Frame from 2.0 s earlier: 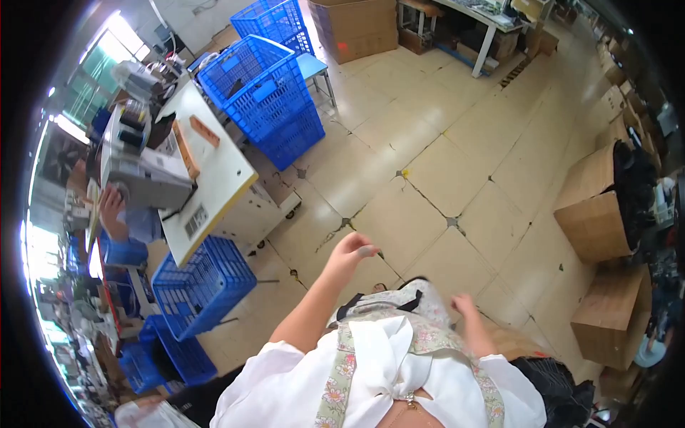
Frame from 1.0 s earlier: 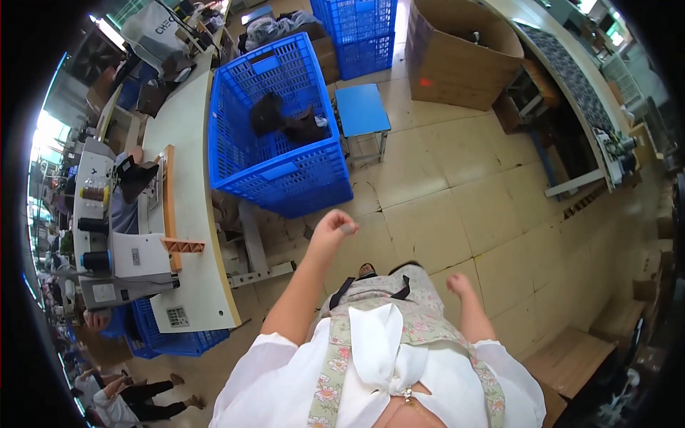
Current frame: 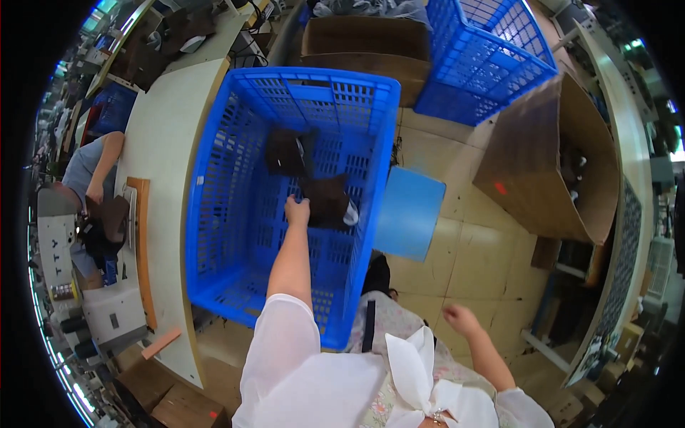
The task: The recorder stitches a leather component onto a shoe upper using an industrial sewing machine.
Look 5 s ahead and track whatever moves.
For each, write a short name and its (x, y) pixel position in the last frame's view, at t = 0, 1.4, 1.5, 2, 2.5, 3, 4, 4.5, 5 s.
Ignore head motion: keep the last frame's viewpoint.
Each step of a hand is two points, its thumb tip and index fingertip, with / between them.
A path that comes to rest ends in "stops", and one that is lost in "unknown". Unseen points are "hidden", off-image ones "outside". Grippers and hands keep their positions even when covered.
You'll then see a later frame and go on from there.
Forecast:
brown shoe upper with grey lining: (287, 152) (196, 384) (202, 417) outside outside outside (117, 393) (93, 362) (82, 345)
brown shoe upper with eyelets: (329, 202) (295, 414) outside outside outside outside (130, 395) (102, 366) (90, 348)
left hand: (306, 198)/(291, 195) (238, 389)/(228, 390) (241, 417)/(234, 417) outside outside outside (128, 396)/(130, 399) (99, 364)/(101, 366) (88, 349)/(90, 351)
right hand: (445, 314)/(444, 310) (451, 286)/(451, 284) (450, 285)/(451, 284) (352, 330)/(355, 325) (294, 338)/(294, 332) (200, 378)/(205, 374) (126, 333)/(128, 333) (120, 304)/(121, 303) (94, 298)/(94, 298)

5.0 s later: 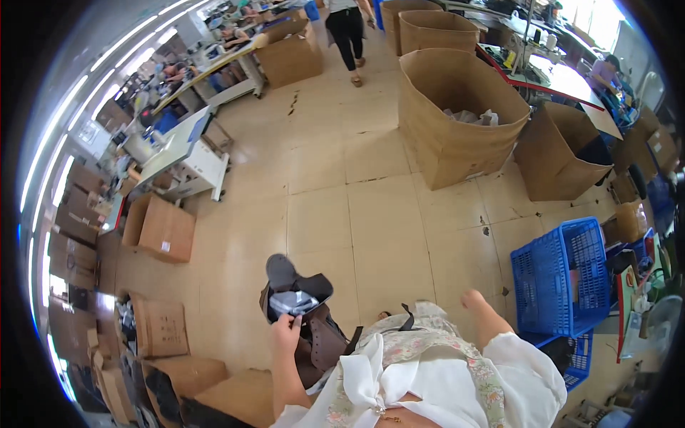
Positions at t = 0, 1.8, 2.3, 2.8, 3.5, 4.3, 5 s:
brown shoe upper with grey lining: (294, 291) (302, 36) (310, 24) (303, 16) (295, 13) (296, 7) (281, 10)
brown shoe upper with eyelets: (319, 345) (302, 42) (307, 28) (303, 19) (297, 14) (296, 8) (284, 10)
left hand: (299, 321)/(292, 327) (302, 39)/(297, 41) (308, 26)/(305, 27) (303, 18)/(300, 19) (295, 14)/(293, 14) (296, 8)/(294, 8) (283, 10)/(281, 10)
right hand: (458, 303)/(458, 303) (361, 62)/(361, 63) (365, 55)/(365, 58) (341, 35)/(344, 37) (321, 15)/(321, 17) (336, 20)/(337, 21) (324, 19)/(326, 20)

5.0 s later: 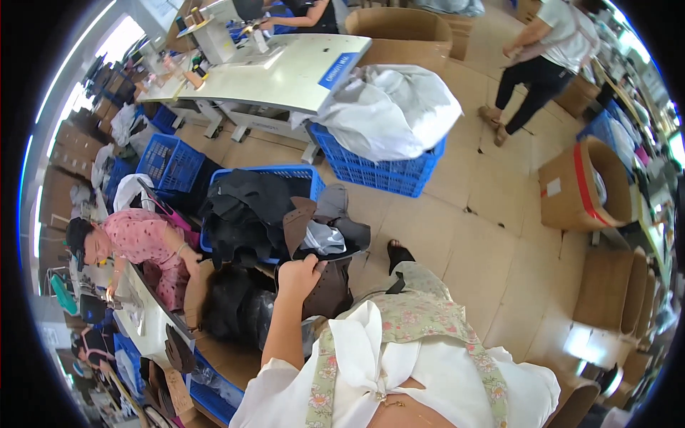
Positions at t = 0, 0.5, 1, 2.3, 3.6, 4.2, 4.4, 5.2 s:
brown shoe upper with grey lining: (325, 227) (283, 155) (258, 132) (186, 139) (156, 128) (147, 116) (147, 115) (132, 123)
brown shoe upper with eyelets: (330, 289) (297, 200) (280, 160) (191, 149) (158, 138) (151, 128) (151, 126) (137, 130)
left hand: (326, 263)/(313, 267) (286, 180)/(278, 187) (262, 148)/(256, 156) (184, 144)/(181, 150) (154, 133)/(151, 138) (146, 122)/(143, 126) (146, 121)/(143, 125) (133, 126)/(130, 130)
right hand: (478, 317)/(480, 318) (362, 110)/(360, 110) (329, 122)/(316, 112) (247, 109)/(255, 111) (184, 118)/(187, 121) (185, 111)/(188, 118) (175, 108)/(179, 113) (171, 106)/(174, 106)

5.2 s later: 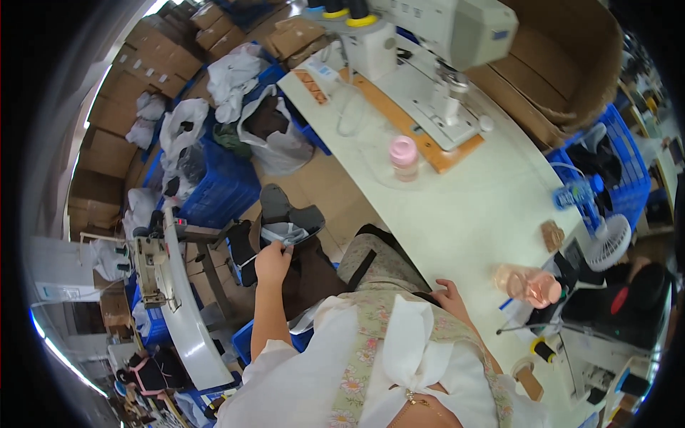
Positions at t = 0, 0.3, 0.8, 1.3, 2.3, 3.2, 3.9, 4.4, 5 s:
brown shoe upper with grey lining: (287, 219) (268, 185) (231, 186) (216, 167) (158, 179) (173, 181) stops
brown shoe upper with eyelets: (311, 276) (287, 230) (237, 218) (215, 192) (185, 220) (194, 264) (171, 256) (181, 307) (212, 318)
left hand: (293, 248)/(283, 252) (271, 207)/(264, 211) (234, 200)/(227, 206) (217, 176)/(211, 182) (180, 231)/(180, 233) (189, 285)/(193, 286) (188, 271)/(186, 264) (193, 321)/(195, 320) (207, 331)/(210, 329)
right hand: (435, 292)/(437, 282) (383, 229)/(383, 224) (282, 175)/(285, 174) (226, 177)/(215, 170) (158, 176)/(161, 173) (170, 191)/(167, 194) (160, 242)/(156, 252) (170, 297)/(169, 304) (216, 312)/(219, 318)

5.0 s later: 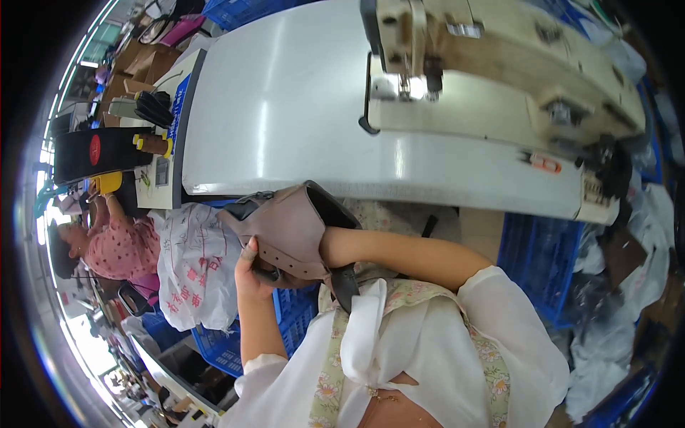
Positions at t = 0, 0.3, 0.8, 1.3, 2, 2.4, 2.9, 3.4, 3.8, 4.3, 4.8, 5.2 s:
brown shoe upper with eyelets: (291, 238) (277, 265) (320, 268) (328, 263) (290, 251) (294, 249) (290, 245) (304, 270) (327, 262) (324, 261) (332, 253) (337, 252)
dark U-shaped leather strip: (619, 171) (619, 171) (619, 171) (619, 171) (619, 171) (619, 171) (619, 171) (619, 171) (619, 171) (612, 158) (631, 167) (651, 219)
left hand: (250, 241)/(266, 224) (242, 281)/(252, 259) (295, 302)/(284, 253) (318, 287)/(293, 247) (272, 261)/(277, 236) (261, 261)/(267, 241) (270, 270)/(253, 254) (248, 260)/(234, 231) (301, 257)/(298, 222) (299, 255)/(288, 225) (312, 244)/(300, 215) (315, 244)/(303, 213)
right hand: (298, 260)/(288, 254) (322, 276)/(310, 265) (329, 278)/(322, 266) (336, 252)/(327, 245) (352, 269)/(330, 247) (340, 249)/(335, 234) (336, 245)/(328, 227) (343, 272)/(335, 255) (504, 229)/(498, 205) (616, 154)/(624, 161) (629, 161)/(636, 166) (650, 219)/(656, 222)

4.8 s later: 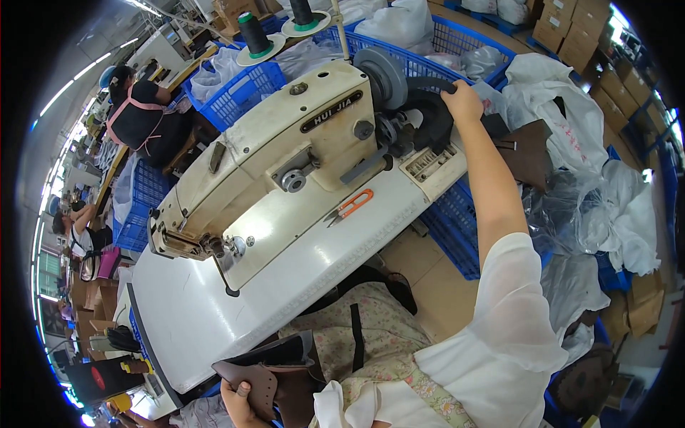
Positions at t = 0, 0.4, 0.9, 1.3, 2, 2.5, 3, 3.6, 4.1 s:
brown shoe upper with eyelets: (273, 383) (275, 380) (281, 383) (267, 371) (269, 366) (279, 402) (300, 372) (285, 361) (256, 359)
dark U-shaped leather strip: (454, 94) (496, 103) (437, 178) (297, 292) (280, 323) (291, 360) (328, 341) (307, 328) (285, 328)
left hand: (247, 383)/(240, 370) (248, 382)/(240, 367) (253, 378)/(243, 362) (240, 370)/(236, 362) (250, 363)/(248, 356) (241, 403)/(251, 380) (260, 325)/(241, 304) (243, 294)/(230, 275) (207, 326)/(212, 298)
right hand: (443, 94)/(455, 87) (491, 106)/(502, 97) (428, 212)/(442, 174) (299, 328)/(288, 311) (286, 346)/(277, 336) (303, 383)/(291, 377) (335, 369)/(324, 362) (321, 352)/(307, 348) (295, 350)/(281, 347)

